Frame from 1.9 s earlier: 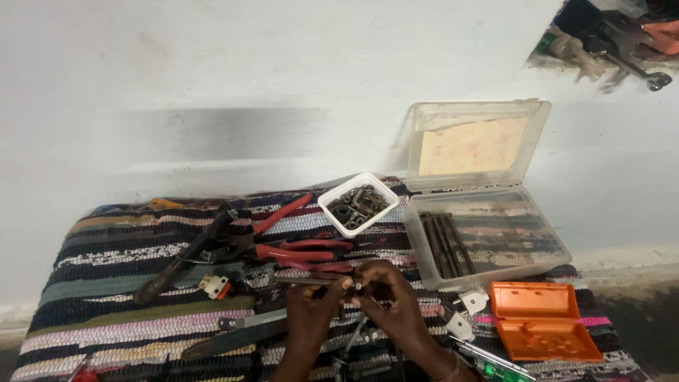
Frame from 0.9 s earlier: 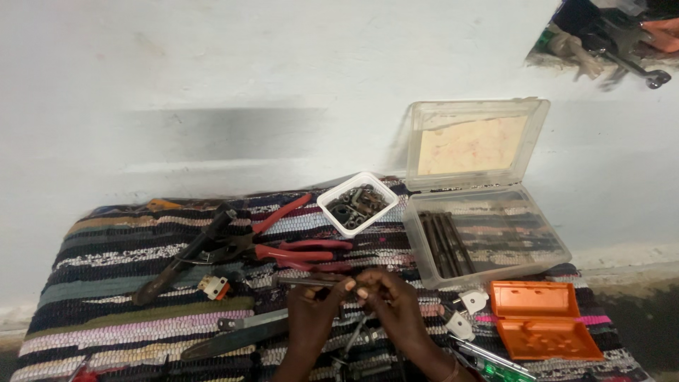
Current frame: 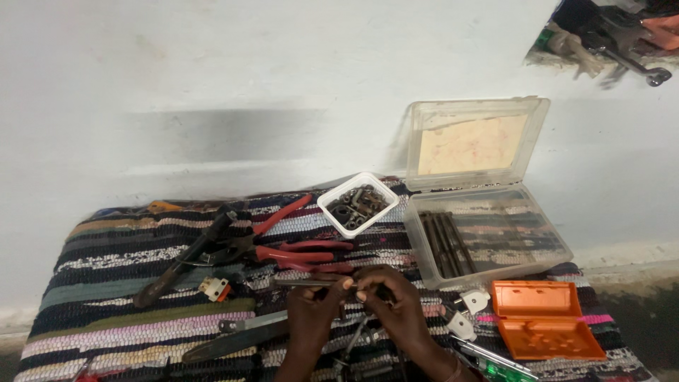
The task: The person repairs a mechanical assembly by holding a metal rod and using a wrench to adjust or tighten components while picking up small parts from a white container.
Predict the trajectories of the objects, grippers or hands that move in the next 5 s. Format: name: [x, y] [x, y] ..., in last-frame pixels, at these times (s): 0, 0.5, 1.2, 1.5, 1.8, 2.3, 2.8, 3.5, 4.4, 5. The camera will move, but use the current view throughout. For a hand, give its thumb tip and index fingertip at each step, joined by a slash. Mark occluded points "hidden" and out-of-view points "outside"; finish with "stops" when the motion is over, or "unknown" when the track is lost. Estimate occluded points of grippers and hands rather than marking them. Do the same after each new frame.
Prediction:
left hand: [347, 282]/[344, 287] [347, 281]/[345, 286] [348, 283]/[346, 287] [347, 281]/[344, 291] [345, 278]/[343, 287] [345, 278]/[341, 287] [348, 275]/[346, 279] [344, 278]/[342, 278] [330, 269]/[333, 272] [331, 271]/[334, 275]
right hand: [358, 291]/[359, 282] [358, 295]/[359, 280] [358, 290]/[354, 281] [365, 294]/[368, 270] [362, 293]/[362, 283] [358, 300]/[362, 275] [362, 292]/[364, 271] [362, 286]/[354, 276] stops

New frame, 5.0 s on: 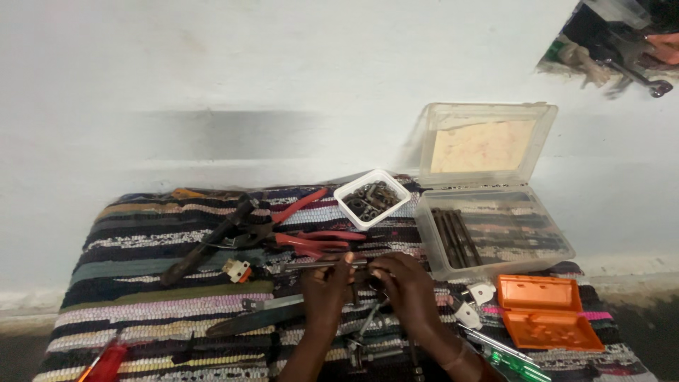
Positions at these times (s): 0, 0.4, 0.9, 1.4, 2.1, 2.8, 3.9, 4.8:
long steel bolt: [325, 264] [328, 262] [328, 262] [342, 268] [379, 269] [449, 212] [463, 219] [453, 235]
small metal nut: [372, 268] [373, 226] [357, 194] hidden hidden hidden hidden hidden
left hand: [350, 257]/[351, 262] [351, 255]/[353, 259] [349, 255]/[353, 262] [355, 260]/[367, 287] [384, 274]/[392, 296] [379, 275]/[382, 278] [376, 273]/[376, 276] [375, 272]/[375, 273]
right hand: [376, 272]/[374, 263] [375, 225]/[374, 218] [356, 192]/[361, 189] [362, 273]/[355, 257] [394, 283]/[389, 269] [459, 219]/[456, 212] [458, 221]/[461, 230] [457, 222]/[454, 218]

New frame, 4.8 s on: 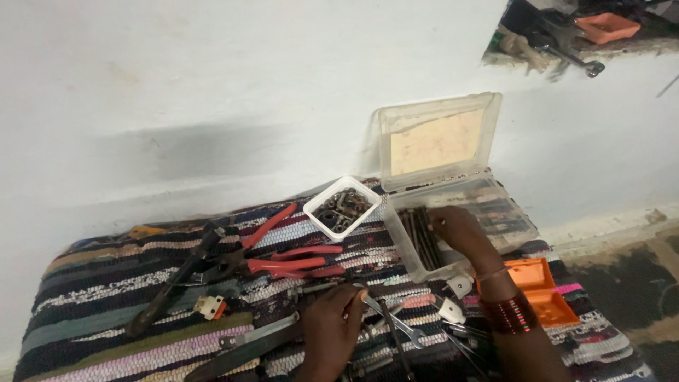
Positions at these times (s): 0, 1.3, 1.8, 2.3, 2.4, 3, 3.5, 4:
right hand: [434, 222]/[430, 218] [429, 215]/[432, 214] [431, 228]/[424, 216] [420, 225]/[421, 218] [420, 225]/[418, 218] [428, 227]/[414, 213] [428, 217]/[423, 207] [392, 285]/[381, 270]

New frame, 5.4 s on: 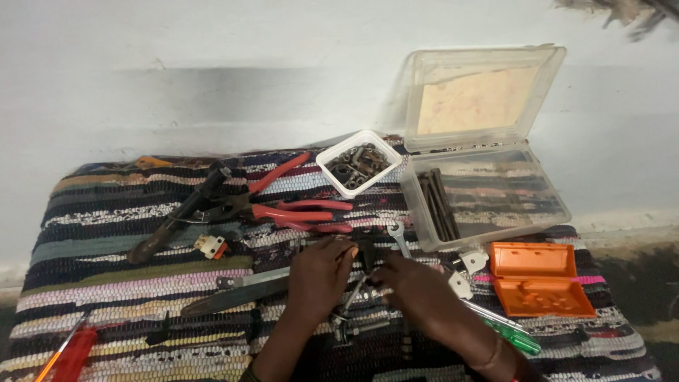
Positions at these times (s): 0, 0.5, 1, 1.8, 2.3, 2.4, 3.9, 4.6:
long dark bolt with nut: [406, 331] [406, 331] [406, 331] [404, 311] [397, 244] [397, 239] [341, 251] [339, 248]
left hand: [355, 250]/[354, 245] [351, 249]/[349, 244] [354, 250]/[353, 245] [361, 254]/[365, 243] [367, 256]/[366, 255] [371, 261]/[369, 246] [318, 236]/[318, 220] [315, 236]/[313, 232]
right hand: [389, 296]/[374, 279] [377, 281]/[372, 268] [394, 249]/[394, 238] [394, 294]/[407, 288] [413, 228]/[408, 237] [422, 222]/[410, 224] [376, 262]/[368, 257] [377, 253]/[373, 255]

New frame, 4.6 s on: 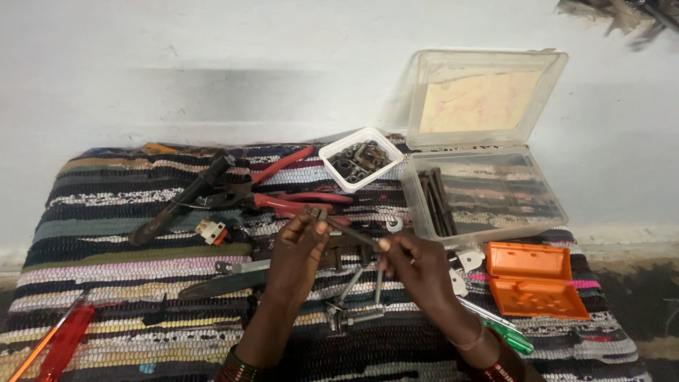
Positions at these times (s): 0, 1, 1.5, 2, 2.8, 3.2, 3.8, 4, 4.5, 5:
right hand: [384, 243]/[379, 246] [388, 245]/[376, 247] [389, 241]/[378, 249] [386, 243]/[373, 249] [383, 246]/[376, 248] [382, 249]/[376, 244] [385, 242]/[371, 252] [379, 250]/[374, 243] stops

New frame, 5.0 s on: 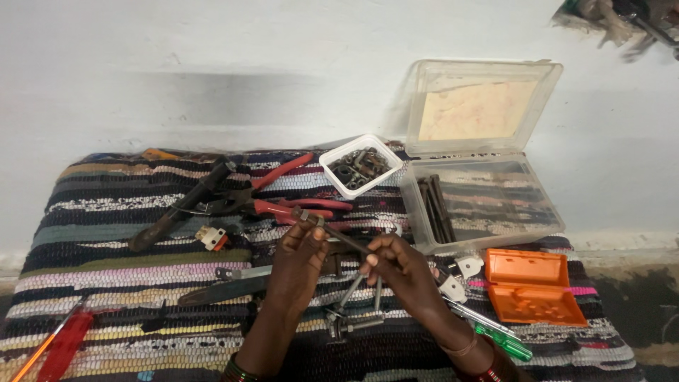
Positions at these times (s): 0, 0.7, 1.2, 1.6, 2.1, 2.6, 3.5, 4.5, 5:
left hand: [320, 228]/[321, 224] [325, 230]/[324, 226] [323, 230]/[322, 224] [326, 233]/[327, 224] [327, 235]/[326, 228] [334, 238]/[332, 228] [331, 232]/[331, 226] stops
right hand: [373, 256]/[367, 256] [377, 253]/[365, 252] [380, 253]/[368, 248] [380, 250]/[368, 253] [373, 253]/[361, 253] [371, 254]/[363, 254] [376, 255]/[368, 248] [378, 260]/[373, 243] [380, 262]/[376, 246]

